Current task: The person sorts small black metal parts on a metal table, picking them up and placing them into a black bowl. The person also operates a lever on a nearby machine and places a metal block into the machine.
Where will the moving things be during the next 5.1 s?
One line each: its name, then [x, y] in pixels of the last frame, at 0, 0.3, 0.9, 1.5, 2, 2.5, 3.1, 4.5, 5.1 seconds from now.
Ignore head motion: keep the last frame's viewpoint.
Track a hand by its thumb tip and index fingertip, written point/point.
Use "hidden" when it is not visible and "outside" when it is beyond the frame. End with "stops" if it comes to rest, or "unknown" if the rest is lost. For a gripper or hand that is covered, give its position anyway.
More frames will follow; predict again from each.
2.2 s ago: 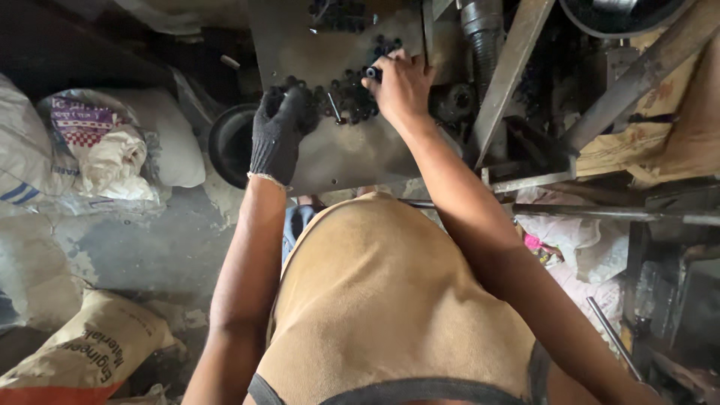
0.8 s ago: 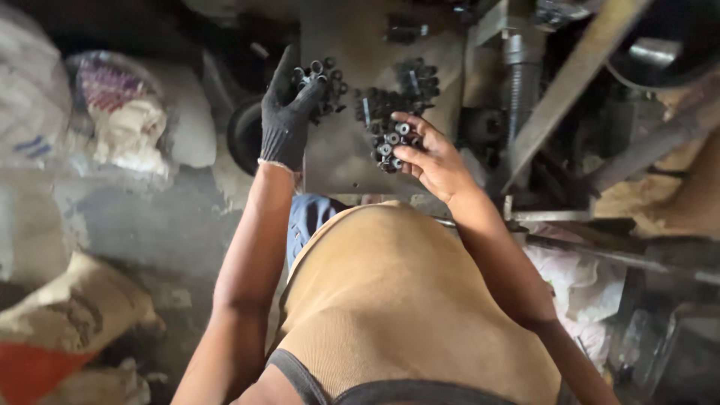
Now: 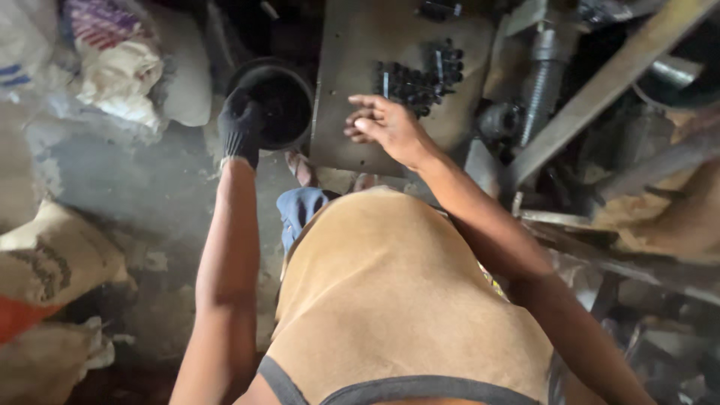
black cluster of parts with a stem: [391, 83] [391, 83] [399, 91] [386, 74] [366, 110] [311, 104] [248, 98] hidden hidden
black cluster of small round parts: [443, 63] [443, 63] [472, 102] [458, 126] [437, 129] [373, 112] hidden hidden hidden
black cluster of small round parts: [419, 94] [419, 94] [419, 94] [419, 94] [419, 94] [419, 94] [419, 94] [457, 149] [455, 130]
black cluster of parts with a stem: [439, 9] [439, 9] [439, 9] [439, 9] [439, 9] [439, 9] [439, 9] [439, 9] [411, 46]
left hand: [257, 99]/[255, 85] [391, 126]/[375, 78] [406, 114]/[418, 77] [403, 83]/[403, 66] [376, 123]/[372, 104] [315, 120]/[310, 108] [238, 105]/[231, 95] outside [412, 53]/[416, 43]
right hand: [363, 124]/[356, 100] [466, 98]/[463, 62] [460, 117]/[471, 84] [478, 123]/[467, 103] [450, 135]/[449, 98] [374, 119]/[368, 80] [287, 99]/[285, 60] [475, 146]/[470, 122] [454, 124]/[453, 116]

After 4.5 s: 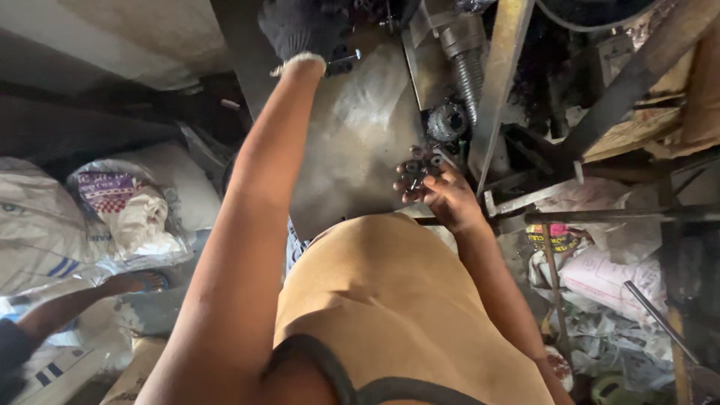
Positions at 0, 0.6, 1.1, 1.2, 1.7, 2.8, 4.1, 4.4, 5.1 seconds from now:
black cluster of small round parts: [419, 174] [409, 151] [366, 101] [367, 103] [381, 135] [335, 182] hidden hidden hidden
black cluster of parts with a stem: [340, 62] [327, 110] [327, 103] [328, 107] [326, 153] [265, 212] hidden hidden hidden
black cluster of thin rings: hidden [328, 72] [328, 72] [328, 72] [328, 72] [328, 72] [328, 72] [328, 72] [358, 38]
black cluster of small round parts: hidden [361, 94] [416, 102] [416, 102] [416, 102] [416, 102] [416, 102] [416, 102] [413, 119]
left hand: [340, 6]/outside [328, 122]/[327, 113] [342, 124]/[304, 64] [345, 126]/[310, 67] [340, 172]/[310, 128] [261, 218]/[261, 207] [253, 246]/[242, 242] [244, 249]/[232, 243] [384, 67]/[351, 31]
right hand: [427, 179]/[414, 152] [399, 164]/[396, 154] [368, 134]/[379, 112] [371, 135]/[380, 116] [385, 169]/[389, 156] [328, 212]/[312, 187] [405, 17]/[414, 17] unknown

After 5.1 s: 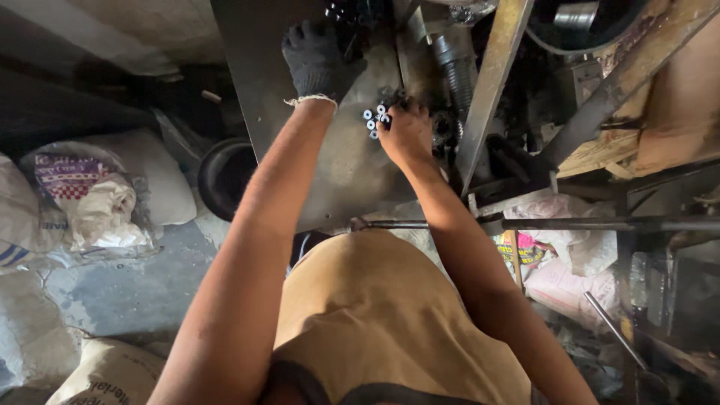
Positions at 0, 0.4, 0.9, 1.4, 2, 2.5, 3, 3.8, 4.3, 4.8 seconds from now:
black cluster of thin rings: [335, 25] [332, 99] [284, 169] [216, 221] [192, 225] hidden hidden hidden hidden hidden
black cluster of small round parts: [386, 113] [353, 133] [342, 148] [272, 187] [220, 187] hidden hidden hidden hidden hidden
bunch of black washer-like parts: hidden hidden hidden hidden hidden [332, 47] [334, 50] [336, 130] stops
left hand: [360, 58]/[330, 19] [324, 114]/[315, 90] [294, 178]/[270, 165] [233, 222]/[233, 213] [221, 233]/[211, 225] [225, 262]/[224, 258] [221, 265]/[214, 261] [268, 138]/[256, 124] unknown
right hand: [379, 124]/[390, 113] [362, 148]/[367, 124] [340, 170]/[345, 129] [272, 200]/[264, 177] [217, 197]/[203, 182] [336, 47]/[347, 17] [332, 61]/[345, 28] [393, 146]/[399, 121] [500, 165]/[520, 152] [496, 165]/[504, 156]

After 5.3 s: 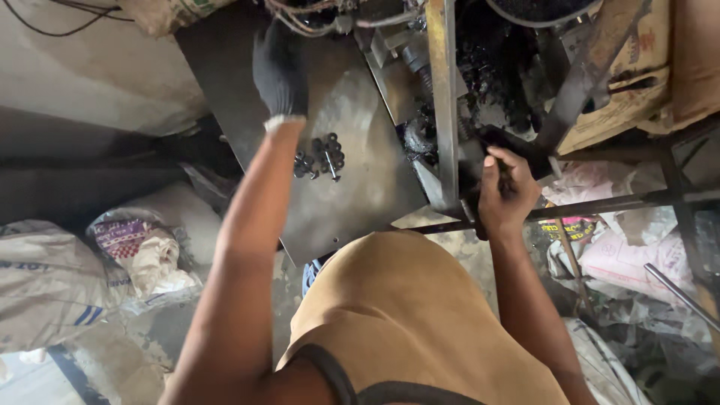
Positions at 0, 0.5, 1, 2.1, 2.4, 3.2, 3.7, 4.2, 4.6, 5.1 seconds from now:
bunch of black washer-like parts: [319, 159] [319, 159] [310, 173] [231, 267] [230, 264] hidden hidden hidden hidden hidden
black cluster of thin rings: hidden [289, 143] [257, 204] [194, 272] [212, 261] hidden hidden hidden hidden hidden
long steel lever bar: [484, 223] [484, 223] [484, 223] [484, 223] [484, 223] [484, 223] [519, 219] [488, 225] [493, 233] [475, 221]
left hand: [294, 34]/[285, 26] [276, 152]/[286, 141] [249, 218]/[246, 204] [195, 288]/[186, 281] [210, 270]/[196, 259] [290, 243]/[282, 229] [389, 147]/[383, 132] [391, 32]/[383, 40] [359, 109]/[353, 93] [409, 246]/[405, 234]
right hand: [489, 160]/[494, 151] [459, 191]/[461, 180] [315, 195]/[318, 135] [212, 245]/[204, 248] [198, 244]/[218, 228] [673, 253]/[714, 254] outside [465, 356]/[440, 323] [664, 244]/[647, 247] outside

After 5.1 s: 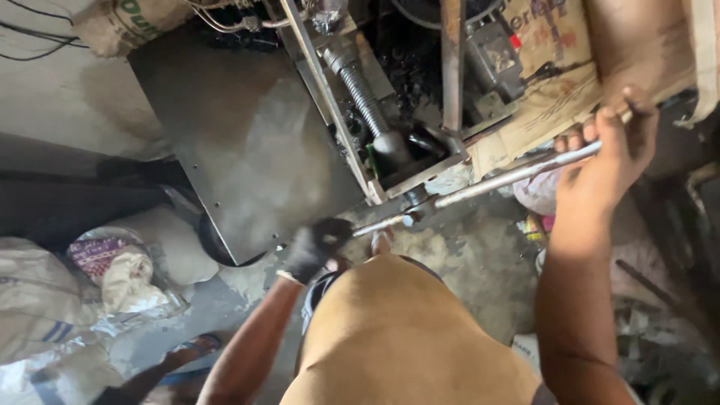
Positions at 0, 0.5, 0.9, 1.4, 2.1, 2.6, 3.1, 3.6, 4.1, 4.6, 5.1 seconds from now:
long steel lever bar: [419, 210] [430, 231] [418, 221] [417, 213] [393, 216] [411, 211] [421, 209] [425, 209] stops
red-tipped switch lever: [515, 42] [515, 42] [515, 42] [515, 42] [548, 47] [520, 20] [521, 23] [522, 23] [527, 22] stops
left hand: [347, 235]/[345, 224] [376, 260]/[366, 257] [336, 269]/[322, 272] [331, 271]/[319, 271] [367, 238]/[361, 239] [381, 239]/[371, 244] [392, 238]/[378, 246] stops
right hand: [603, 113]/[628, 102] [606, 150]/[620, 139] [561, 131]/[560, 125] [559, 118]/[546, 116] [561, 54]/[568, 38] [526, 19]/[527, 11] [526, 22]/[524, 19] [528, 22]/[526, 23] [532, 19]/[528, 18] stops

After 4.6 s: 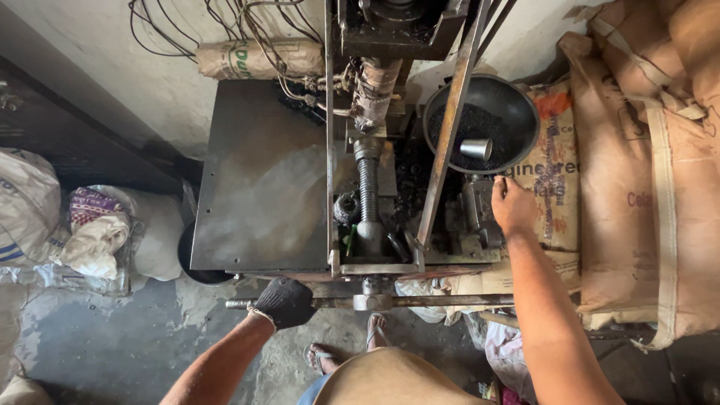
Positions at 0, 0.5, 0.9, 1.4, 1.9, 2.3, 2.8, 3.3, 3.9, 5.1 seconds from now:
red-tipped switch lever: [501, 181] [503, 179] [508, 178] [514, 189] [510, 202] stops
left hand: [314, 305]/[302, 308] [317, 304]/[302, 305] [318, 301]/[303, 303] [320, 298]/[308, 299] [322, 298]/[309, 296] [320, 294]/[306, 295] [298, 294]/[295, 287] [288, 299]/[281, 296] [284, 300]/[279, 298] [275, 302]/[269, 299]
right hand: [498, 179]/[498, 177] [502, 178]/[502, 180] [509, 178]/[505, 176] [524, 177]/[520, 165] [503, 231]/[508, 223] [502, 240]/[512, 221] [506, 240]/[504, 223] [507, 243]/[505, 228] [507, 245]/[508, 229] unknown

